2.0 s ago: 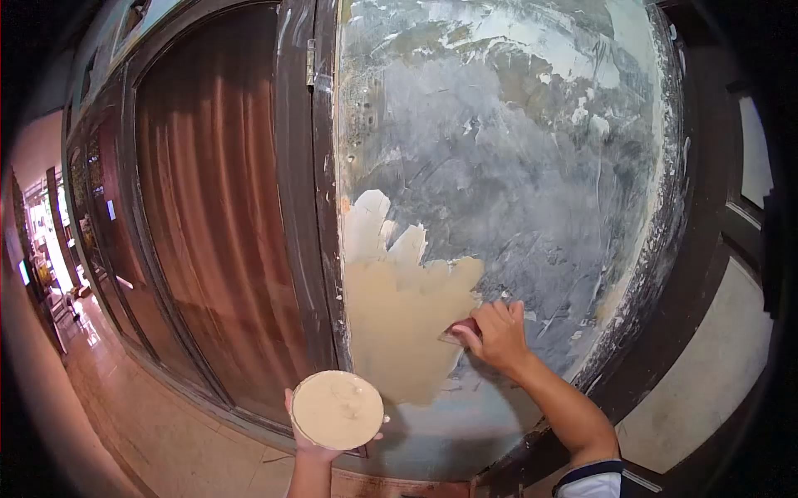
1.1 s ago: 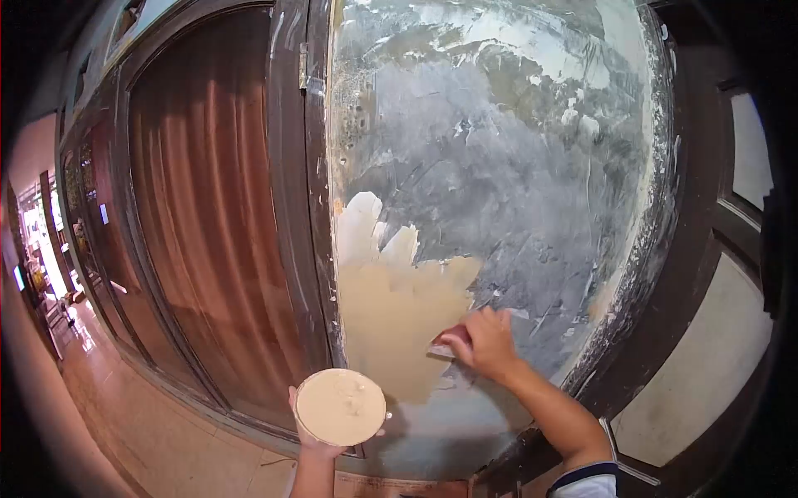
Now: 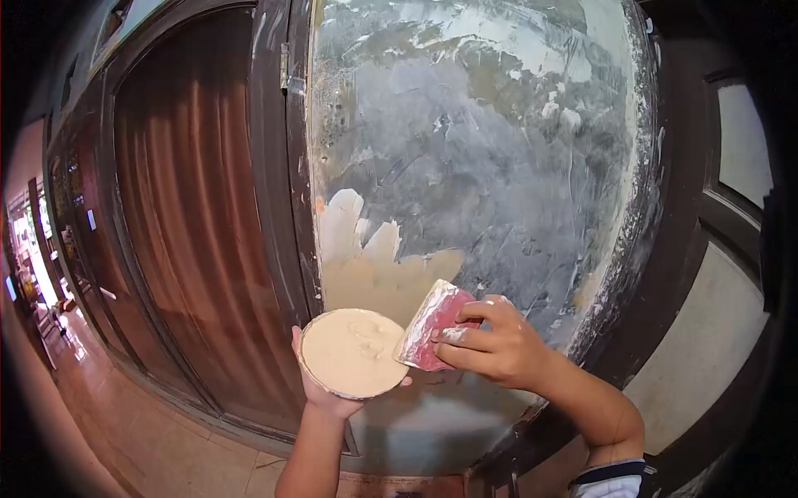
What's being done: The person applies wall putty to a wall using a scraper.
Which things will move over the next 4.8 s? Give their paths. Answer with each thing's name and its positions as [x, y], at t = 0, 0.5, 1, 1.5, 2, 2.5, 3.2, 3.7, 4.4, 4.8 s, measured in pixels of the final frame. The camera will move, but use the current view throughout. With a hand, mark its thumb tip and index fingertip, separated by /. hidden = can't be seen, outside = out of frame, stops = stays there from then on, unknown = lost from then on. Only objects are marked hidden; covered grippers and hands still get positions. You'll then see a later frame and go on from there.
round tub of beige putty: [354, 354] [358, 356] [367, 357] [321, 369] [271, 356] [258, 350] [250, 356] [244, 356] [237, 361] [233, 363]
red plastic scraper: [435, 326] [429, 338] [423, 316] [384, 226] [333, 226] [334, 218] [343, 216] [348, 207] [327, 296] [334, 271]
left hand: [292, 326]/[364, 308] [298, 328]/[366, 313] [303, 332]/[376, 313] [258, 356]/[331, 329] [211, 349]/[271, 317] [205, 339]/[262, 314] [199, 346]/[254, 321] [194, 346]/[250, 320] [186, 353]/[239, 327] [185, 352]/[237, 327]
right hand: [460, 362]/[441, 349] [455, 375]/[435, 361] [458, 330]/[437, 315] [379, 227]/[393, 198] [332, 232]/[345, 212] [329, 220]/[346, 201] [338, 219]/[360, 201] [339, 210]/[361, 195] [325, 292]/[341, 275] [331, 272]/[349, 251]

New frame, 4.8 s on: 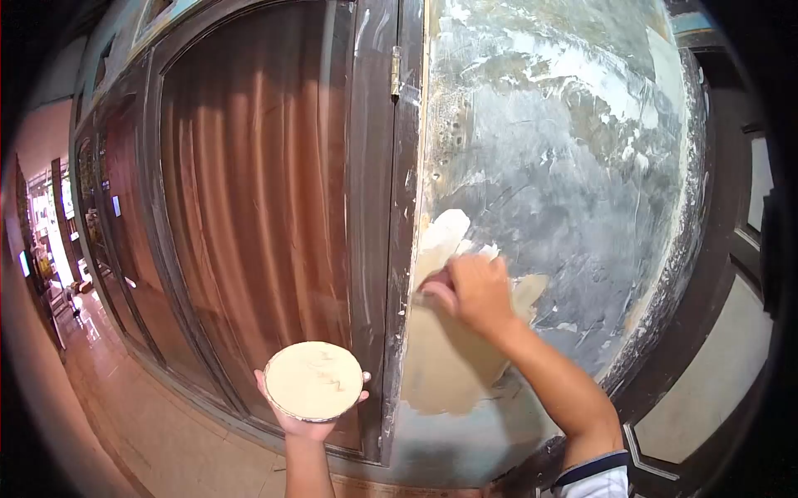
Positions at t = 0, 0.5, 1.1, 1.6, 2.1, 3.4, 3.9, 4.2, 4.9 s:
round tub of beige putty: [313, 381] [313, 381] [311, 381] [321, 379] [324, 381] [360, 367] [369, 359] [380, 360] [391, 368]
red plastic scraper: [433, 289] [421, 297] [438, 269] [449, 253] [453, 233] [443, 302] [461, 335] [463, 342] [471, 297]
left hand: [254, 368]/[319, 342] [250, 371]/[317, 343] [250, 369]/[315, 342] [260, 367]/[325, 341] [260, 368]/[328, 342] [289, 341]/[373, 318] [298, 335]/[380, 316] [315, 334]/[385, 317] [320, 344]/[407, 325]
right hand: [429, 290]/[450, 271] [419, 298]/[437, 279] [432, 274]/[453, 257] [442, 257]/[465, 241] [446, 235]/[470, 218] [474, 306]/[459, 293] [485, 363]/[462, 356] [487, 370]/[462, 361] [498, 314]/[485, 301]

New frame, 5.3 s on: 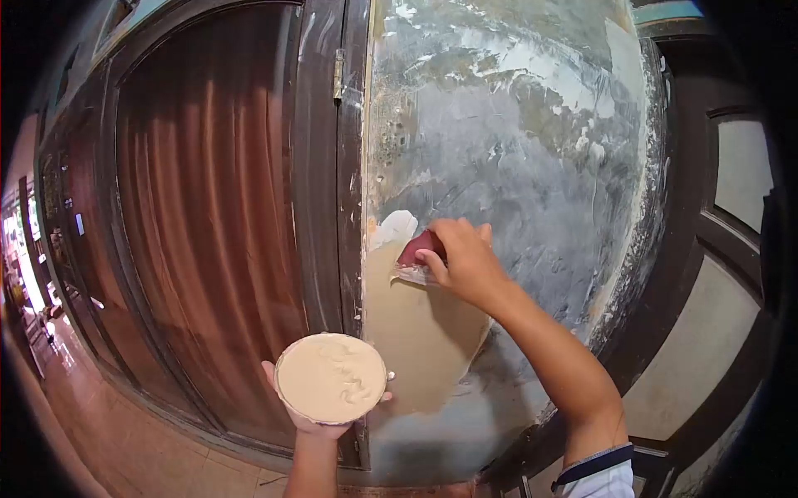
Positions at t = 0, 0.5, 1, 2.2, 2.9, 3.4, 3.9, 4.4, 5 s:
round tub of beige putty: [330, 378] [315, 376] [308, 378] [309, 385] [329, 386] [380, 367] [425, 365] [419, 392] [374, 413]
red plastic scraper: [419, 258] [428, 230] [441, 215] [421, 255] [440, 252] [471, 345] [504, 348] [491, 277] [437, 235]
left hand: [261, 362]/[338, 332] [246, 364]/[319, 331] [241, 365]/[312, 333] [241, 370]/[315, 339] [257, 371]/[336, 340] [310, 346]/[386, 323] [359, 344]/[429, 324] [347, 380]/[423, 348] [303, 412]/[373, 373]
right hand: [423, 256]/[430, 233] [425, 230]/[440, 209] [435, 211]/[455, 194] [421, 256]/[438, 235] [462, 262]/[460, 241] [495, 378]/[474, 370] [530, 378]/[510, 371] [510, 274]/[507, 258] [429, 235]/[445, 212]

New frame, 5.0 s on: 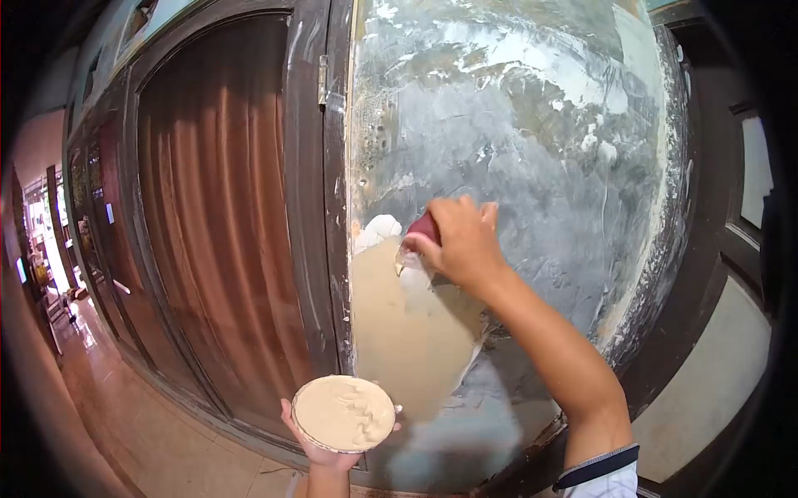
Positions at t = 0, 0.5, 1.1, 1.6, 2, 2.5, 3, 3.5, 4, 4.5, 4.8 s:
round tub of beige putty: [343, 413] [333, 410] [310, 409] [300, 414] [295, 420] [297, 421] [301, 421] [299, 422] [285, 426] stops
red plastic scraper: [420, 242] [428, 225] [403, 261] [419, 224] [438, 241] [443, 218] [406, 255] [385, 302] [378, 320] [384, 317] [415, 211]
left hand: [275, 402]/[348, 375] [271, 398]/[339, 371] [245, 399]/[315, 368] [231, 405]/[298, 371] [229, 410]/[293, 375] [231, 415]/[297, 378] [235, 414]/[297, 380] [233, 417]/[294, 383] [219, 423]/[280, 385] stops
right hand: [411, 241]/[429, 217] [415, 222]/[438, 200] [395, 260]/[414, 235] [402, 231]/[429, 210] [425, 236]/[453, 220] [437, 205]/[467, 193] [395, 251]/[421, 233] [381, 299]/[398, 280] [374, 311]/[392, 295] [380, 319]/[392, 303] [409, 198]/[438, 190]

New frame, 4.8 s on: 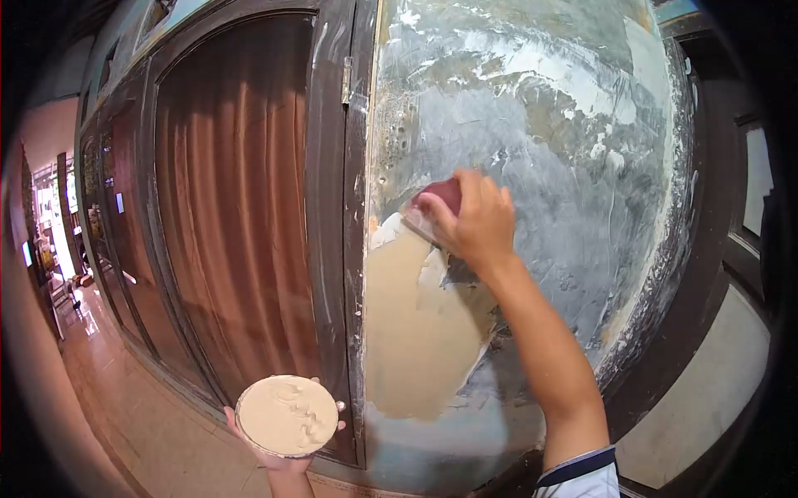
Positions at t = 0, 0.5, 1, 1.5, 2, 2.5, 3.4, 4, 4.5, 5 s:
round tub of beige putty: [287, 416] [281, 415] [297, 409] [367, 406] [354, 454] [356, 466] [409, 460] [444, 468] [409, 490] [342, 472]
red plastic scraper: [431, 209] [451, 203] [476, 209] [422, 391] [431, 438] [425, 460] [469, 438] [487, 435] [489, 432] [446, 426]
left hand: [221, 406]/[286, 374] [215, 408]/[278, 374] [233, 396]/[298, 366] [311, 375]/[386, 369] [300, 427]/[369, 426] [297, 444]/[365, 440] [353, 434]/[430, 431] [387, 441]/[460, 437] [357, 471]/[419, 461] [286, 460]/[342, 441]
right hand: [426, 197]/[454, 190] [436, 201]/[463, 193] [475, 187]/[503, 181] [411, 371]/[402, 372] [439, 430]/[444, 425] [426, 477]/[418, 466] [471, 461]/[455, 455] [487, 455]/[479, 448] [502, 443]/[497, 434] [455, 430]/[453, 425]

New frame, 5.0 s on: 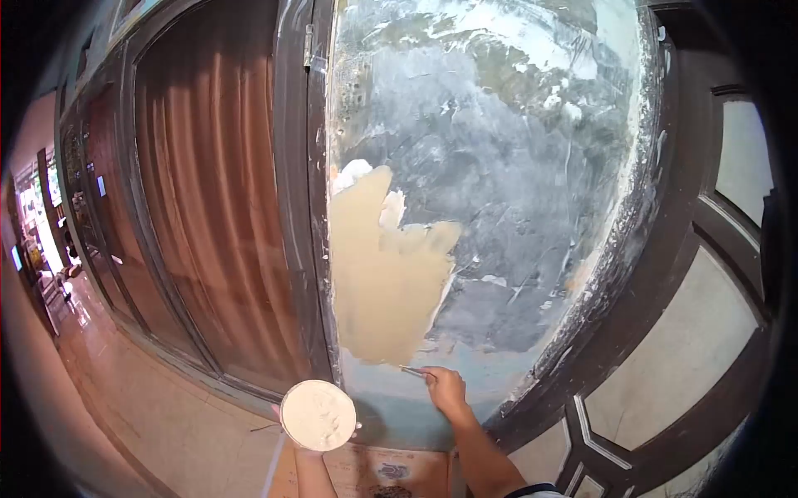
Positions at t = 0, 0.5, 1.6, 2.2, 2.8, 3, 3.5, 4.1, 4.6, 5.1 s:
round tub of beige putty: [318, 416] [294, 425] [284, 424] [284, 427] [284, 430] [280, 429] [283, 426] stops
red plastic scraper: [416, 371] [394, 363] [393, 352] [392, 346] [383, 357] [374, 360] [381, 371] [380, 371] [389, 354] [405, 319]
left hand: [266, 407]/[316, 384] [248, 417]/[289, 397] [240, 416]/[277, 394] [241, 417]/[281, 399] [235, 425]/[280, 399] [232, 424]/[279, 399] [234, 423]/[281, 399] [239, 419]/[281, 393] stops
right hand: [425, 375]/[423, 369] [404, 368]/[399, 362] [402, 356]/[398, 352] [403, 352]/[400, 346] [397, 362]/[393, 355] [382, 365]/[381, 363] [389, 372]/[387, 370] [392, 370]/[392, 368] [401, 359]/[400, 354] [415, 328]/[416, 320]

